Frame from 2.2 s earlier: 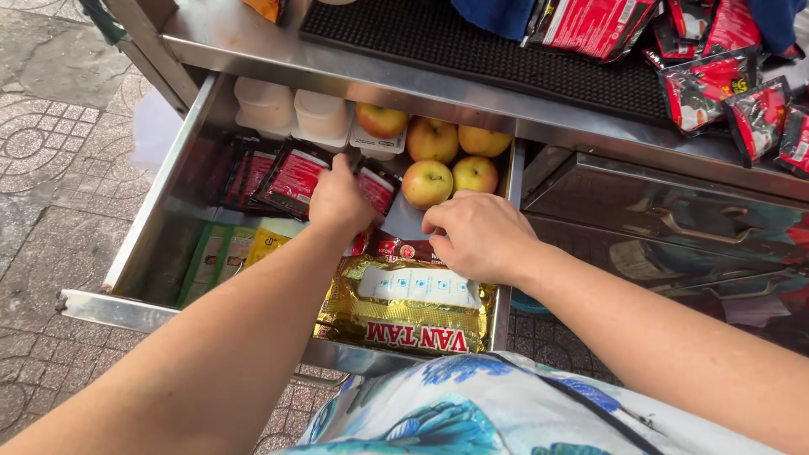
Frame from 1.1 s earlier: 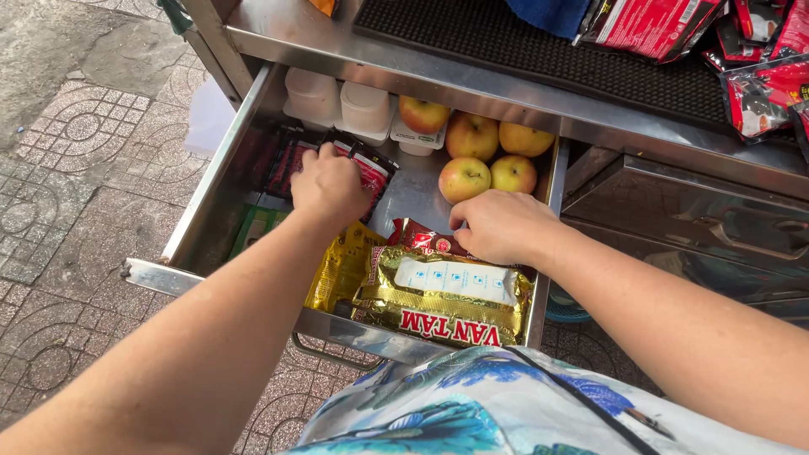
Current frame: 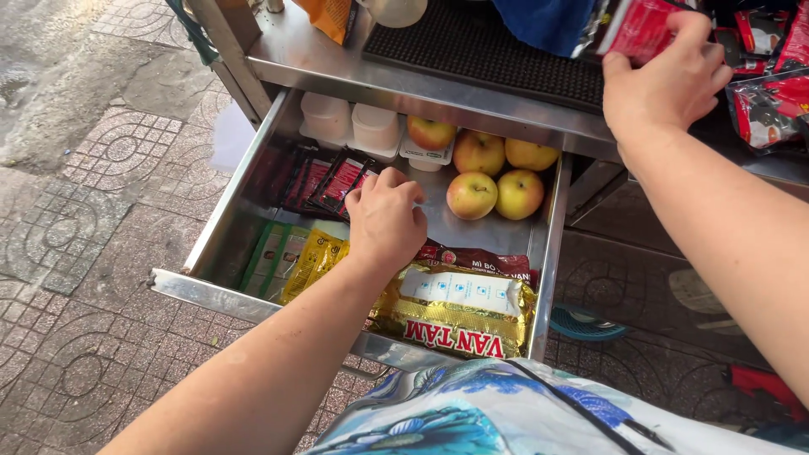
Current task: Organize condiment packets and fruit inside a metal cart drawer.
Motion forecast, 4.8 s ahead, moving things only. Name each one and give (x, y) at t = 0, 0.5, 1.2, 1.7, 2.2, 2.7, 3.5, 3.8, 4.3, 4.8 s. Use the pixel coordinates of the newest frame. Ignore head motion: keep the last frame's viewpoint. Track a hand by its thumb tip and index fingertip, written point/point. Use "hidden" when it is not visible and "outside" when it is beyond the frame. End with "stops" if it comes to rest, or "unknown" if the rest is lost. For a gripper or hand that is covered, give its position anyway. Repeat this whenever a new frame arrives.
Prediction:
red and black sachet: (638, 28) (563, 61) (450, 166) (391, 188) (395, 194) (402, 192) (398, 201) (397, 200) (389, 205) (359, 202)
red and black sachet: hidden (654, 24) (654, 24) (654, 24) (654, 24) (654, 24) (654, 24) (654, 24) (654, 24) (630, 21)
left hand: (414, 214)/(419, 203) (432, 194)/(432, 187) (436, 143)/(439, 153) (396, 170)/(382, 165) (393, 195)/(380, 155) (430, 218)/(422, 204) (419, 221)/(396, 182) (410, 217)/(392, 181) (413, 204)/(390, 190) (431, 200)/(408, 189)
right hand: (616, 67)/(670, 21) (576, 82)/(655, 40) (444, 218)/(466, 163) (457, 235)/(467, 168) (456, 242)/(453, 193) (448, 254)/(438, 228) (473, 235)/(470, 223) (492, 202)/(482, 197) (602, 96)/(600, 78) (603, 64)/(619, 33)

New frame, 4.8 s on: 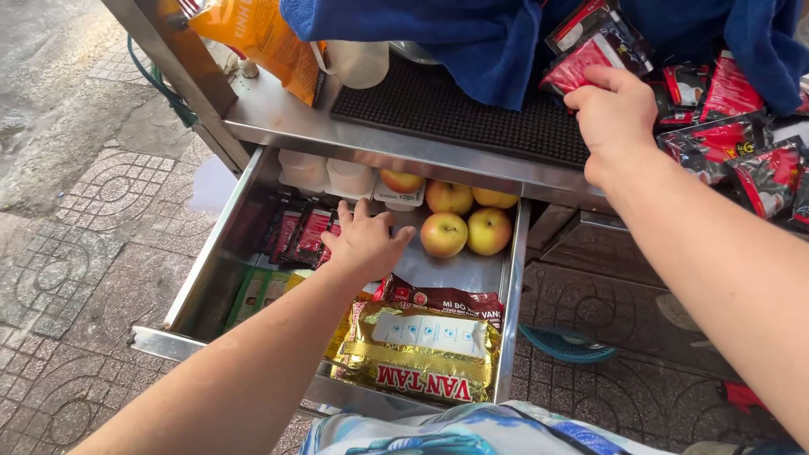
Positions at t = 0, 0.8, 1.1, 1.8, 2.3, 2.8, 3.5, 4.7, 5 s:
red and black sachet: (584, 67) (484, 172) (444, 216) (389, 214) (378, 237) (391, 236) (417, 235) stops
red and black sachet: (714, 145) (714, 145) (714, 145) (714, 145) (714, 145) (714, 145) (714, 145) (658, 141) (616, 151)
bunch of red and black sachets: (769, 179) (769, 179) (769, 179) (769, 179) (769, 179) (769, 179) (769, 179) (754, 153) (665, 151)
left hand: (412, 233)/(391, 221) (416, 187)/(443, 208) (451, 201)/(449, 206) (390, 188)/(385, 196) (382, 238)/(365, 217) (423, 194)/(417, 193) (627, 160)/(618, 156) (616, 139)/(603, 131) (613, 116)/(596, 123)
right hand: (570, 101)/(585, 71) (482, 190)/(493, 159) (452, 241)/(470, 198) (459, 243)/(451, 223) (453, 251)/(443, 234) (558, 209)/(546, 195) (710, 199)/outside (743, 185)/(769, 135) (662, 177)/(674, 126)

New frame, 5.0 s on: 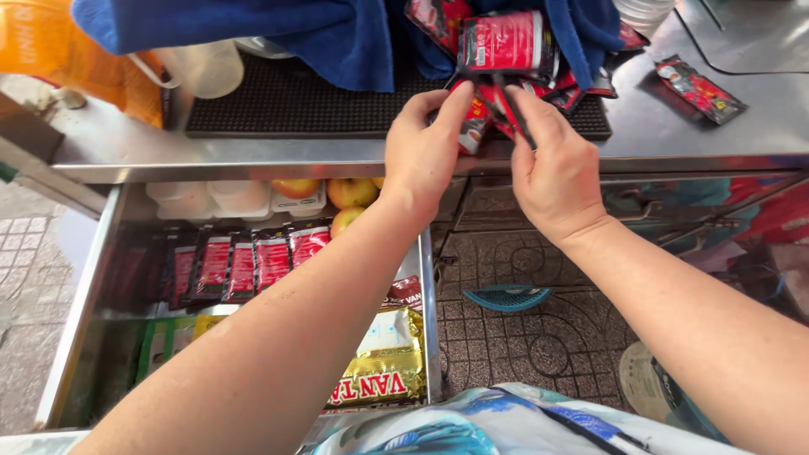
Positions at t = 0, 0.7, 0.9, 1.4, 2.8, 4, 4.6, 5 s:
red and black sachet: (311, 245) hidden hidden hidden (295, 250) (313, 255) stops
red and black sachet: (470, 120) (365, 112) (339, 118) (304, 181) (350, 203) (332, 213) (333, 209) (330, 217)
bunch of red and black sachets: (508, 111) (390, 137) (361, 148) (336, 208) (361, 249) (354, 261) (357, 254) (358, 262)
left hand: (464, 85)/(459, 94) (371, 122)/(359, 114) (336, 137)/(332, 126) (314, 207)/(306, 190) (340, 279)/(332, 269) (340, 272)/(306, 222) (328, 269)/(294, 230) (339, 285)/(325, 229)
right hand: (524, 134)/(517, 85) (474, 149)/(468, 122) (475, 145)/(471, 117) (378, 200)/(365, 168) (361, 241)/(367, 218) (352, 256)/(359, 227) stops

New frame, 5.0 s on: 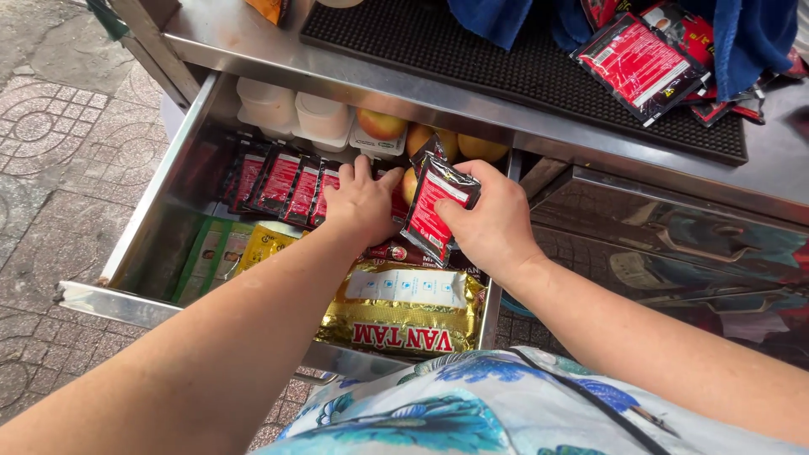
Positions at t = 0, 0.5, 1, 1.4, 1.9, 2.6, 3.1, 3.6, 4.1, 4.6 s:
red and black sachet: (384, 190) (380, 196) (364, 190) (360, 201) hidden hidden hidden hidden hidden hidden
red and black sachet: (430, 152) (433, 148) (422, 146) (414, 145) (352, 163) (377, 177) hidden hidden hidden hidden
bunch of red and black sachets: (439, 207) (442, 203) (429, 212) (430, 183) (430, 179) (424, 173) (384, 175) (390, 188) (390, 196) (390, 196)
left hand: (398, 230)/(398, 171) (386, 228)/(379, 169) (371, 214)/(364, 159) (382, 141)/(384, 145) (352, 163)/(342, 165) (390, 172)/(377, 161) (383, 182)/(374, 170) (390, 197)/(361, 144) (363, 180)/(347, 159) (358, 195)/(359, 188)
right hand: (440, 199)/(450, 176) (443, 195)/(453, 173) (431, 209)/(438, 182) (430, 181)/(442, 158) (434, 174)/(441, 167) (434, 172)/(435, 154) (444, 184)/(446, 163) (391, 234)/(407, 238) (387, 247)/(413, 249) (423, 203)/(429, 200)

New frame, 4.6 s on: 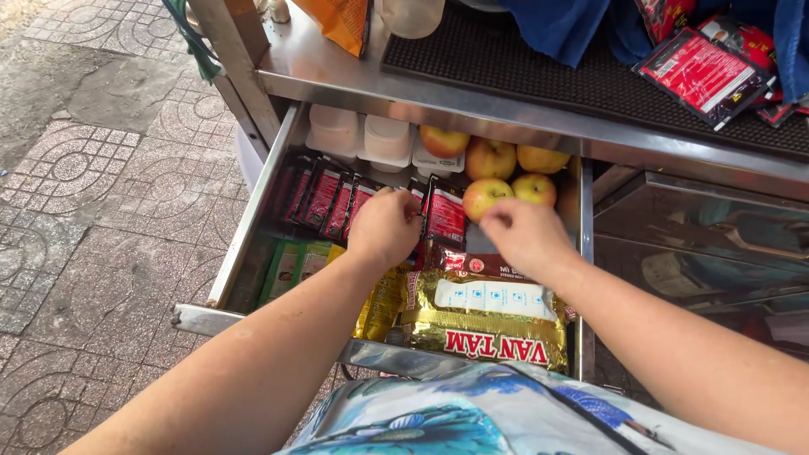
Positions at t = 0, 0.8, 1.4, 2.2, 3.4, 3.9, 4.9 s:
left hand: (415, 220)/(414, 213) (337, 236)/(314, 227) (383, 251)/(313, 226) (405, 230)/(395, 215) (456, 239)/(443, 236) (456, 237)/(442, 239) (446, 240)/(435, 239)
right hand: (483, 226)/(486, 221) (497, 221)/(500, 204) (498, 228)/(501, 202) (502, 221)/(504, 195) (494, 235)/(489, 203) (491, 222)/(492, 189) (473, 215)/(497, 166)

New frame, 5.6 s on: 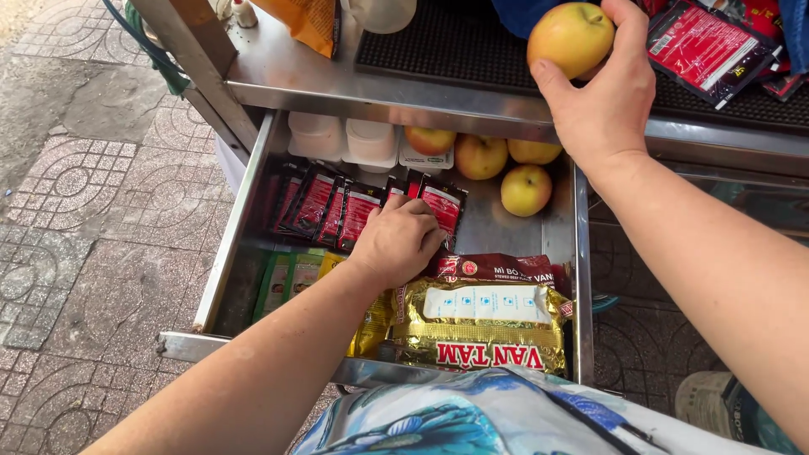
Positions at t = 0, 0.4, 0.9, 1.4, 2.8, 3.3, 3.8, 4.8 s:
bunch of red and black sachets: (439, 210) (437, 207) (436, 208) (435, 207) (433, 213) (435, 212) (444, 216) (459, 215)
yellow-green apple: (526, 190) (512, 193) (501, 195) (493, 202) (476, 40) (494, 42) stops
left hand: (439, 237)/(432, 236) (439, 233)/(430, 232) (437, 235)/(429, 233) (435, 234)/(427, 232) (395, 228)/(396, 211) (388, 249)/(395, 197) (372, 250)/(397, 194) (404, 257)/(427, 210)
right hand: (542, 68)/(607, 4) (489, 192)/(498, 178) (514, 212)/(516, 179) (490, 230)/(498, 177) (482, 88)/(482, 17) (455, 214)/(455, 189) (451, 238)/(451, 193) (457, 239)/(470, 197)

